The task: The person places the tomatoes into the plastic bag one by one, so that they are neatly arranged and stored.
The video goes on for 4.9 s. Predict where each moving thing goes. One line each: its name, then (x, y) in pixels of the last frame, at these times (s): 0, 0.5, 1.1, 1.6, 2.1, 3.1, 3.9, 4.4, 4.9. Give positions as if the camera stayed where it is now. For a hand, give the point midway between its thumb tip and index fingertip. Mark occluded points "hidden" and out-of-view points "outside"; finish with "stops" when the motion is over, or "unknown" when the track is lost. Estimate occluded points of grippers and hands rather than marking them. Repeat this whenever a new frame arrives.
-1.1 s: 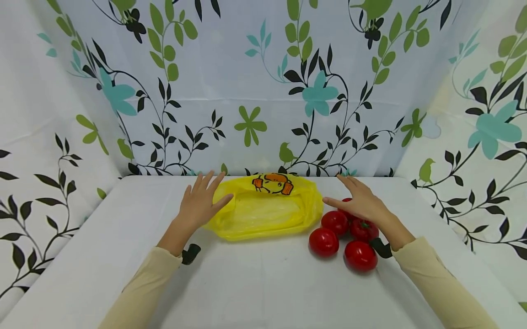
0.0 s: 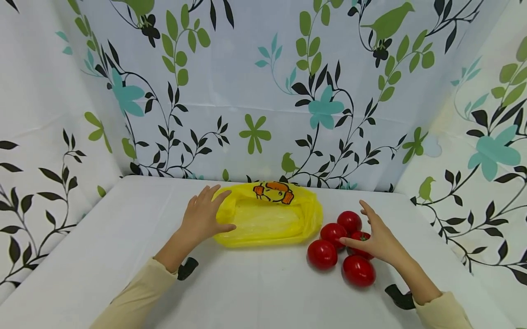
red tomato with green stem: (361, 245) (361, 245) (361, 245) (361, 245) (363, 245) (364, 240) (365, 238) (362, 235) (356, 230)
left hand: (228, 209) (223, 206) (221, 209) (215, 212) stops
right hand: (346, 218) (352, 228) (353, 238) (353, 240) (352, 240) (354, 235) (356, 231) (355, 227) (349, 221)

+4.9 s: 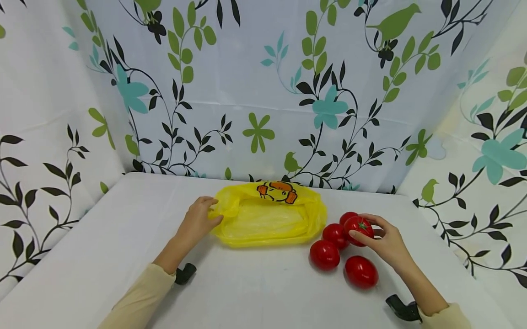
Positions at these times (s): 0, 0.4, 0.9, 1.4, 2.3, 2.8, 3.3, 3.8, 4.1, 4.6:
red tomato with green stem: (359, 230) (351, 228) (346, 228) (333, 223) (307, 219) (294, 219) (282, 221) (269, 223) (264, 224) (257, 222)
right hand: (352, 222) (343, 221) (339, 219) (326, 215) (301, 213) (288, 213) (274, 215) (261, 218) (256, 218) (249, 216)

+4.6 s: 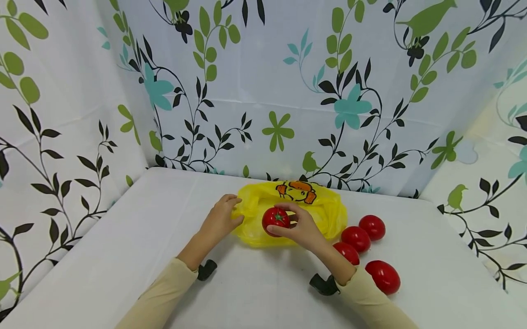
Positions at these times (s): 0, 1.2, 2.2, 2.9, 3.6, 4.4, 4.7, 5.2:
red tomato with green stem: (276, 221) (267, 226) (263, 226) stops
right hand: (268, 215) (257, 221) (255, 220) (262, 218) (269, 216) (278, 216) (282, 218) (294, 221)

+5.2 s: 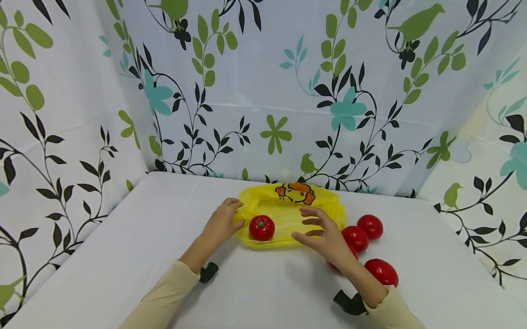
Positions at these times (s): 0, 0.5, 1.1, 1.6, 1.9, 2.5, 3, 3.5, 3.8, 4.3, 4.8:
right hand: (292, 221) (303, 222) (310, 223) (321, 227) (329, 228) (346, 231) (357, 242) (360, 257) (363, 261) (366, 264) (365, 266)

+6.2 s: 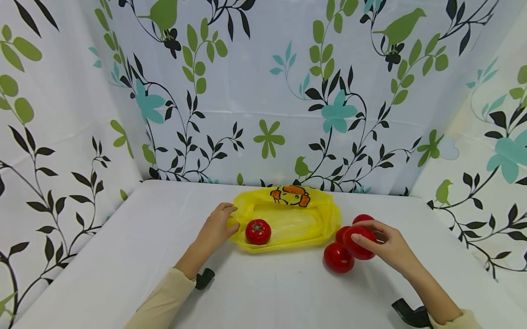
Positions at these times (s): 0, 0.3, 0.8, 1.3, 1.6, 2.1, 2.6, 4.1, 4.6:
smooth red tomato: (360, 242) (352, 239) (339, 236) (325, 234) (319, 231) (309, 230) (299, 229) (289, 227) (289, 230)
right hand: (349, 230) (343, 227) (330, 225) (317, 224) (312, 221) (302, 220) (292, 218) (281, 218) (278, 223)

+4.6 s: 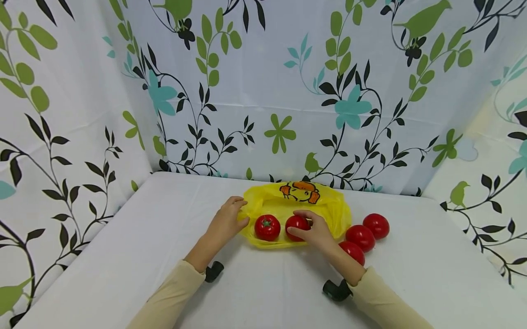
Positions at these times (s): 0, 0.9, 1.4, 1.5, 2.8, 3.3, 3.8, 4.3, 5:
right hand: (287, 220) (289, 223) (291, 224) (291, 223) (299, 220) (303, 218) (316, 216) (337, 210) (362, 204)

